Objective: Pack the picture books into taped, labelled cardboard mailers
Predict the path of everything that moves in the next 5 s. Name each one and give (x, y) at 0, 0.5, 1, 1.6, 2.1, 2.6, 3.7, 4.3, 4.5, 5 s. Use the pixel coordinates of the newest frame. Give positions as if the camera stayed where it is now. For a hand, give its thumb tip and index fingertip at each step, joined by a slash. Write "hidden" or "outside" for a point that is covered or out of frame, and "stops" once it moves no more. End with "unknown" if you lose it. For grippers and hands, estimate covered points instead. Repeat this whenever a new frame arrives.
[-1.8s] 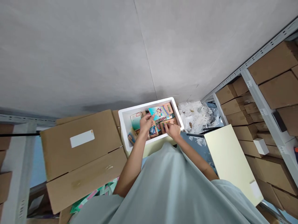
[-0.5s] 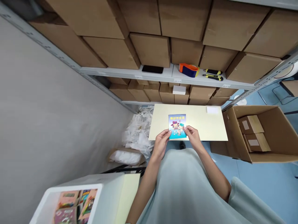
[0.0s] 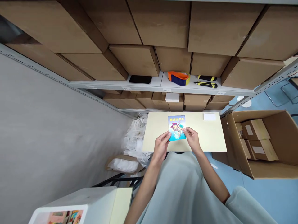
small blue cartoon picture book: (177, 128) (178, 121) (178, 126) (174, 126) (173, 129) (174, 128) (163, 131) (154, 122) stops
left hand: (172, 132)/(173, 131) (179, 133)/(178, 128) (173, 131)/(175, 129) (173, 134)/(172, 128) (169, 133)/(169, 131) (166, 135)/(164, 128) (155, 139)/(155, 136) (151, 128)/(152, 124) (141, 135)/(142, 131) (123, 152)/(124, 150)
right hand: (183, 128)/(181, 129) (177, 127)/(177, 127) (180, 127)/(180, 129) (177, 130)/(175, 127) (180, 129)/(178, 124) (175, 130)/(173, 131) (163, 132)/(164, 133) (154, 125)/(158, 125) (152, 126)/(157, 125) (122, 141)/(127, 140)

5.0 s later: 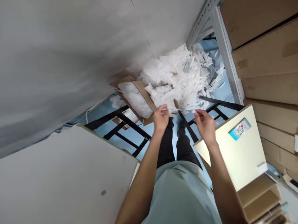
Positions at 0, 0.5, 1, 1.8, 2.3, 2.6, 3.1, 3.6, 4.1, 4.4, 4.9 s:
translucent white wrapping sheet: hidden hidden hidden (166, 77) (173, 77) (179, 87) (216, 101) (256, 146) (238, 153) stops
left hand: (166, 108)/(167, 105) (155, 104)/(155, 103) (156, 91)/(156, 90) (156, 77)/(156, 74) unknown
right hand: (195, 112)/(193, 110) (183, 102)/(182, 102) (175, 90)/(174, 90) (179, 79)/(177, 75) (180, 76)/(178, 71) (186, 84)/(187, 77) (227, 129)/(239, 101) (263, 157)/(256, 152) (244, 156)/(243, 160) (242, 159)/(240, 159) (247, 156)/(246, 153)

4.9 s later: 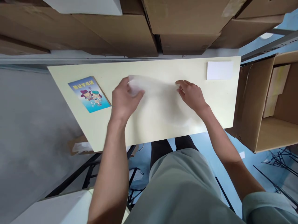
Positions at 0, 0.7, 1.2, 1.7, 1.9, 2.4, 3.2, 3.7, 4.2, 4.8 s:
small blue cartoon picture book: (90, 95) (90, 95) (90, 95) (74, 99) (101, 104) (177, 104) (173, 105) (164, 105) (167, 105) (152, 107)
translucent white wrapping sheet: (158, 103) (156, 108) (148, 109) (151, 109) (151, 109) (151, 109) (153, 106) (144, 109) (147, 106) (137, 107)
left hand: (146, 91)/(135, 79) (148, 111)/(136, 96) (111, 115)/(110, 104) (71, 107)/(77, 106) (97, 112)/(103, 109) (171, 110)/(169, 107) (168, 113)/(169, 108) (161, 108)/(161, 107) (161, 109)/(159, 105) (150, 120)/(156, 118)
right hand: (178, 89)/(174, 87) (156, 111)/(162, 95) (143, 108)/(147, 91) (85, 111)/(85, 96) (114, 109)/(118, 100) (185, 110)/(184, 106) (184, 110)/(183, 110) (174, 110)/(171, 109) (172, 106)/(176, 101) (152, 112)/(152, 103)

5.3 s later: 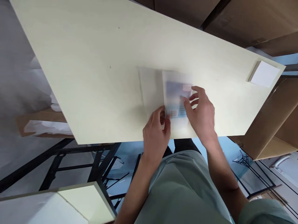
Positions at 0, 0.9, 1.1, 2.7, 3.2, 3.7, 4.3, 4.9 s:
small blue cartoon picture book: (177, 100) (174, 99) (166, 98) (101, 67) stops
translucent white wrapping sheet: (168, 98) (173, 97) (166, 95) (100, 68) stops
left hand: (167, 116)/(166, 110) (173, 113)/(175, 107) (162, 111)/(161, 103) outside outside unknown
right hand: (183, 97)/(188, 88) (177, 100)/(185, 102) (168, 99)/(180, 101) outside outside outside outside unknown

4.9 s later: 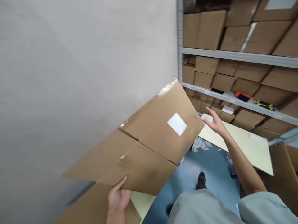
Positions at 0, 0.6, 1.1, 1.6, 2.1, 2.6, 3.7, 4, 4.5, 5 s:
brown cardboard mailer box with white label: (147, 144) (230, 129) (244, 120) (243, 119) (244, 117) (241, 117) stops
left hand: (126, 178)/(123, 168) (218, 122)/(214, 120) (224, 110)/(222, 108) (227, 108)/(227, 109) (231, 110)/(230, 106) (238, 113)/(234, 115) (231, 112)/(228, 110) (229, 112)/(221, 107) (230, 111)/(223, 107) (228, 110)/(226, 105)
right hand: (201, 119)/(205, 109) (274, 136)/(272, 137) (284, 139)/(290, 139) (272, 131)/(268, 134) (275, 122)/(273, 122) (259, 118)/(254, 118) (256, 121)/(259, 120) (258, 119)/(261, 117) (258, 119)/(261, 118) (253, 117)/(256, 114)

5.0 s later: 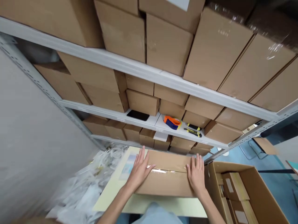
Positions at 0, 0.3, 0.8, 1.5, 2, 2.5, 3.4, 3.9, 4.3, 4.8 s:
brown cardboard mailer box with white label: (168, 174) (150, 167) stops
orange and blue tape dispenser: (172, 123) (170, 122) (170, 121) (169, 155) (163, 170) (167, 179) (183, 181) (177, 168) (173, 168) (168, 169)
left hand: (154, 161)/(152, 149) (169, 138)/(171, 127) (163, 138)/(165, 131) (145, 166)/(149, 159) (125, 183)/(132, 177) (125, 190)/(137, 194) (128, 175)/(128, 179) (138, 169)/(138, 172) (138, 164)/(137, 168) (138, 161)/(137, 167)
right hand: (187, 163)/(190, 154) (174, 128)/(175, 123) (170, 128)/(171, 124) (156, 169)/(156, 162) (164, 178)/(160, 178) (170, 181)/(165, 189) (174, 190)/(186, 187) (169, 173)/(180, 173) (166, 171)/(176, 173) (160, 171)/(172, 171)

